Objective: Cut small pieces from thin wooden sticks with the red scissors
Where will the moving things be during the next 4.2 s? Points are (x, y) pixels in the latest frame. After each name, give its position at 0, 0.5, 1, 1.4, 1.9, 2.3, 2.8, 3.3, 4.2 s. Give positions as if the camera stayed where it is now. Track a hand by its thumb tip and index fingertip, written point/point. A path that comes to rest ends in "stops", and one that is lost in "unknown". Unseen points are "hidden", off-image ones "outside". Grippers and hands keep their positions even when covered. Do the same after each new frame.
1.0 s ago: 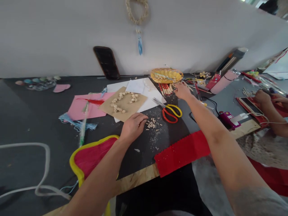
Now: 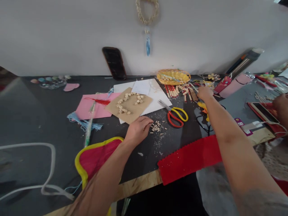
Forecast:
thin wooden chopstick: hidden hidden hidden hidden hidden (151, 113) (163, 128) (183, 111) (174, 117)
thin wooden chopstick: hidden hidden hidden hidden hidden (151, 114) (165, 127) (184, 111) (175, 118)
clear chopstick wrapper with green print: hidden hidden (152, 112) (142, 119) (142, 124) (145, 134) (151, 140) (151, 134) (147, 124)
left hand: (150, 123)/(153, 123) (150, 122)/(153, 122) (142, 113)/(145, 109) (139, 110)/(140, 112) (139, 111)/(141, 117) (153, 121)/(156, 126) (164, 133)/(166, 136) (159, 127)/(159, 133) (163, 133)/(160, 135)
right hand: (198, 93)/(199, 91) (219, 86)/(217, 86) (169, 125)/(170, 126) (161, 134)/(159, 134) (155, 142)/(155, 140) (162, 127)/(164, 131) (172, 117)/(174, 120) (196, 100)/(195, 106) (169, 121)/(167, 124)

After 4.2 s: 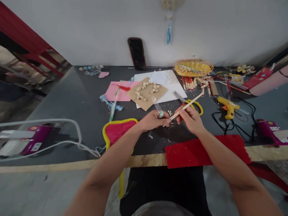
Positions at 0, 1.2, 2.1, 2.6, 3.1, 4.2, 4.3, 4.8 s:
thin wooden chopstick: (186, 106) (181, 111) (183, 112) (197, 97) (182, 111) (181, 115) stops
thin wooden chopstick: (186, 106) (186, 118) (198, 119) (119, 109) (120, 118) (120, 118) (120, 118) (106, 114)
clear chopstick wrapper with green print: (159, 110) (95, 67) hidden hidden hidden hidden hidden hidden
clear chopstick wrapper with green print: (114, 106) (85, 76) hidden hidden hidden hidden hidden hidden
left hand: (172, 121)/(169, 122) (112, 80)/(114, 84) (171, 115)/(172, 116) (126, 107)/(130, 107) unknown
right hand: (180, 109)/(178, 113) (179, 111)/(179, 113) (196, 99)/(191, 101) (217, 90)/(211, 96) (202, 95)/(198, 100) (198, 97)/(195, 102) stops

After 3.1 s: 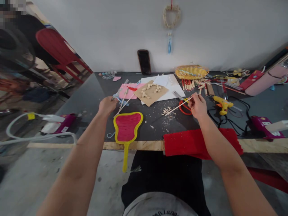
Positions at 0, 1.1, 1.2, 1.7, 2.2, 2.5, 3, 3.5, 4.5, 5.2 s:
thin wooden chopstick: (179, 106) (178, 109) (178, 109) (177, 110) (177, 110) (174, 110) (156, 96) (151, 110) (152, 116) (151, 115)
thin wooden chopstick: (125, 104) (125, 104) (125, 104) (117, 105) (121, 105) stops
right hand: (195, 91)/(193, 97) (191, 93)/(190, 98) (191, 93)/(190, 98) (190, 94)/(189, 98) (190, 93)/(189, 98) (189, 94)/(188, 97) (180, 99)/(180, 99) (170, 116)/(171, 118) (181, 103)/(181, 101) (186, 104)/(189, 99)

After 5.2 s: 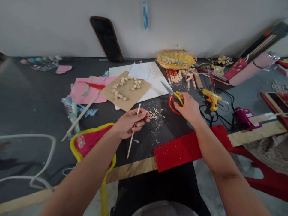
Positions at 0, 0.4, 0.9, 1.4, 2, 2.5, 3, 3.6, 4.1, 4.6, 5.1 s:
scissors with red and yellow handles: (174, 97) (169, 100) (159, 117) (159, 117) (158, 117) (159, 117) (159, 117) (166, 105) (168, 101) (177, 93) (174, 95)
thin wooden chopstick: (134, 131) (132, 131) (132, 131) (131, 131) (131, 131) (131, 130) (131, 131) (133, 133) (135, 129) (141, 134) (141, 134)
left hand: (150, 113)/(147, 116) (147, 112)/(144, 116) (144, 115)/(142, 115) (145, 117)/(142, 115) (145, 115)/(142, 118) (145, 116)/(142, 115) (146, 117)/(143, 114) (152, 114)/(146, 120) (143, 110)/(141, 103) (159, 113)/(159, 111) (162, 106)/(163, 107)
right hand: (175, 103)/(179, 97) (164, 117)/(168, 92) (158, 131)/(154, 110) (158, 134)/(152, 112) (157, 129)/(154, 111) (157, 131)/(155, 111) (159, 129)/(155, 111) (163, 115)/(164, 99) (165, 110)/(168, 96) (174, 98)/(178, 88) (172, 100)/(175, 89)

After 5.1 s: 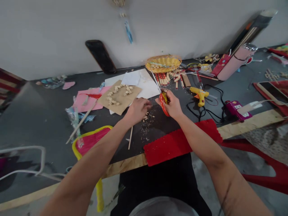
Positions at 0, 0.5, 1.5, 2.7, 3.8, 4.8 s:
scissors with red and yellow handles: (161, 96) (148, 111) (147, 113) (151, 107) (148, 111) (147, 112)
left hand: (149, 107)/(151, 108) (133, 107)/(132, 107) (133, 110)/(134, 111) (139, 113)/(142, 113) (134, 109)/(132, 107) (133, 109)/(133, 108)
right hand: (156, 100)/(160, 90) (147, 120)/(145, 108) (147, 122)/(143, 109) (148, 114)/(149, 102) (148, 119)/(145, 107) (148, 119)/(144, 108)

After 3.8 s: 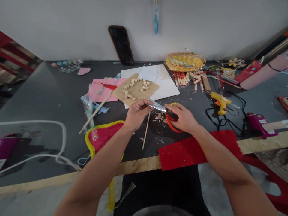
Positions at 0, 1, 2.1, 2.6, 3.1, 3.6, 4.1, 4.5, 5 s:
scissors with red and yellow handles: (166, 112) (167, 112) (167, 114) (166, 113) (165, 113) (173, 105) stops
left hand: (155, 107)/(152, 105) (155, 107)/(154, 106) (156, 109)/(155, 113) (155, 109)/(152, 107) (155, 110)/(152, 108) (157, 111)/(156, 110) (153, 113)/(159, 113) (163, 113)/(165, 111) (163, 110)/(165, 111)
right hand: (166, 119)/(164, 107) (166, 120)/(164, 107) (165, 122)/(163, 109) (163, 122)/(164, 107) (163, 123)/(163, 107) (169, 114)/(172, 99) (170, 111)/(173, 98) stops

